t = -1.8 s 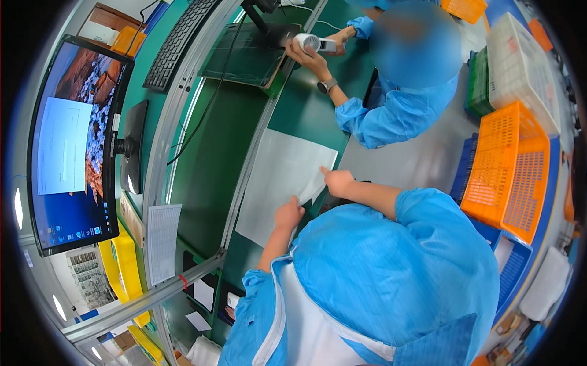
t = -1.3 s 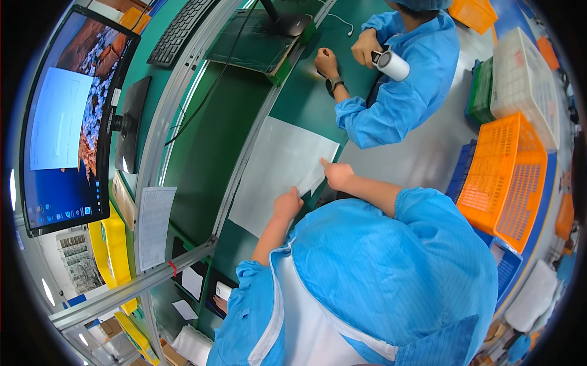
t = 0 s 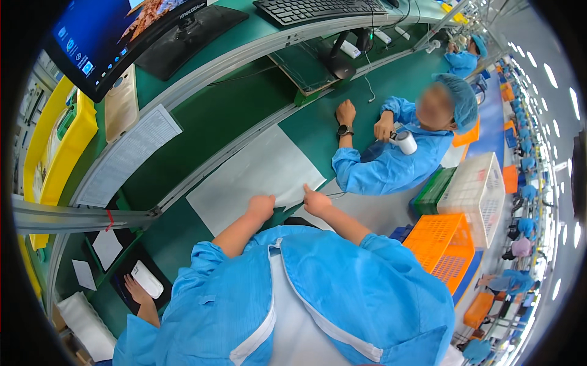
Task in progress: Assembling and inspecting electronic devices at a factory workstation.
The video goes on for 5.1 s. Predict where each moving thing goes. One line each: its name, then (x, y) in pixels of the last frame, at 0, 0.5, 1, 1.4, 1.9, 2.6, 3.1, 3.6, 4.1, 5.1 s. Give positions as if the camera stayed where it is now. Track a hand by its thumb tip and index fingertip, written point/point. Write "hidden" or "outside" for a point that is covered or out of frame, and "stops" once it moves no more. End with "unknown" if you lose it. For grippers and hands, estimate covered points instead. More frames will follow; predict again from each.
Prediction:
left hand: (271, 206)/(269, 203) (270, 207)/(268, 200) (272, 203)/(270, 196) (272, 195)/(271, 196) (275, 215)/(271, 206) (273, 216)/(268, 207) (274, 220)/(268, 208) (278, 223)/(267, 206) (282, 224)/(267, 207) (279, 213)/(273, 202)
right hand: (308, 205)/(308, 204) (308, 201)/(306, 187) (309, 198)/(308, 189) (309, 196)/(308, 188) (310, 193)/(308, 186) (306, 191)/(309, 187) (303, 192)/(306, 186) (304, 190)/(304, 186) (309, 187)/(306, 187) (311, 188)/(311, 186)

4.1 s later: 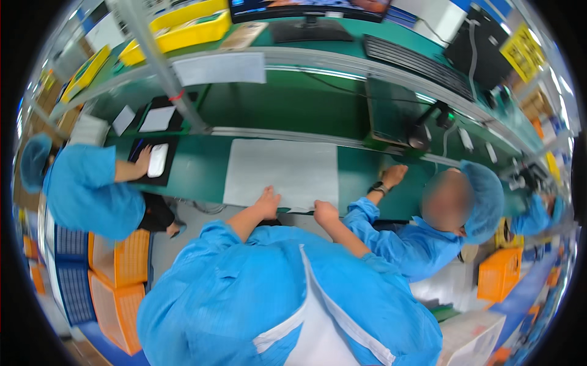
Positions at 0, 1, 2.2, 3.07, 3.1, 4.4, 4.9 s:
white paper sheet: (283, 173) (277, 176) (287, 172) (292, 172) stops
left hand: (276, 217)/(279, 196) (282, 207)/(285, 195) (276, 203)/(278, 199) (274, 208)/(278, 196) (273, 208)/(277, 196) (276, 201)/(277, 196) (275, 200)/(275, 197)
right hand: (320, 209)/(318, 208) (320, 209)/(322, 208) (308, 215)/(309, 215) (301, 213)/(303, 213) (302, 213)/(304, 213) (305, 213)/(308, 213) (304, 216)/(309, 212)

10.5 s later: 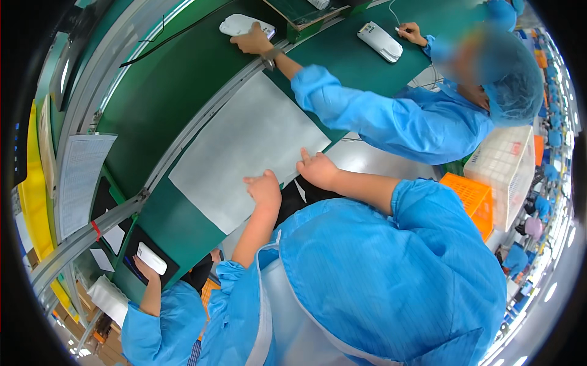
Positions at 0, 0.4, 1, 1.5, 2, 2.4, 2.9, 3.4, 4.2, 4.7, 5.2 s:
left hand: (267, 184)/(264, 181) (265, 189)/(262, 180) (265, 188)/(263, 181) (269, 180)/(266, 175) (269, 184)/(263, 177) (337, 163)/(337, 138) unknown
right hand: (310, 172)/(309, 167) (308, 172)/(306, 168) (308, 173)/(307, 171) (308, 175)/(309, 169) (306, 171)/(307, 166) (303, 167)/(303, 164) (293, 164)/(294, 162) (301, 158)/(301, 157) (306, 162)/(305, 160) stops

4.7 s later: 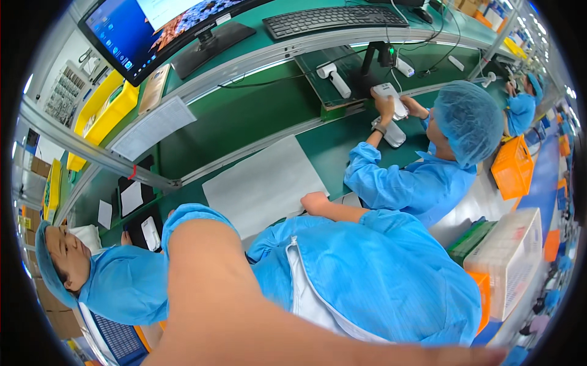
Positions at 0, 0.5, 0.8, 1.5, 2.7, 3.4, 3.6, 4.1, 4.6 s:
white device with buttons: (390, 101) (390, 101) (390, 101) (390, 101) (390, 101) (276, 171) (274, 170) (270, 175) (273, 180)
right hand: (310, 208)/(309, 207) (307, 209)/(307, 208) (307, 209)/(307, 208) (309, 213)/(312, 212) (354, 252)/(355, 256) (279, 185)/(275, 161) (278, 187)/(274, 162) (276, 189)/(277, 172) (276, 178)/(279, 180)

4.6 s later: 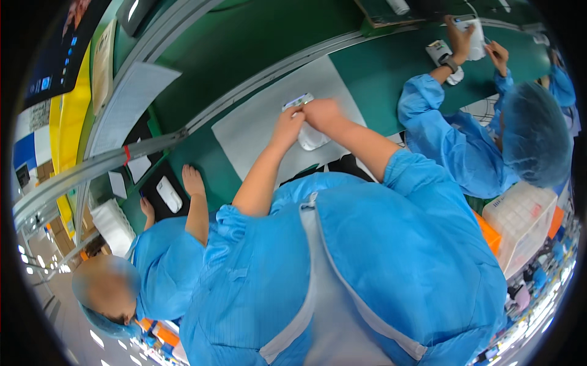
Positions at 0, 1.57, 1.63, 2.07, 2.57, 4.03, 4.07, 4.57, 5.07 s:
left hand: (303, 114)/(302, 109) (307, 94)/(297, 103) (309, 94)/(299, 102) (312, 96)/(301, 104) (305, 96)/(299, 110) (324, 134)/(304, 107) (325, 134)/(304, 107) (324, 123)/(302, 105) (319, 119)/(302, 105)
right hand: (307, 114)/(310, 114) (290, 108)/(291, 104) (291, 107)/(292, 103) (299, 108)/(299, 107) (294, 106)/(295, 107) (325, 98)/(329, 73) (326, 98)/(329, 73) (333, 95)/(329, 74) (333, 93)/(328, 72)

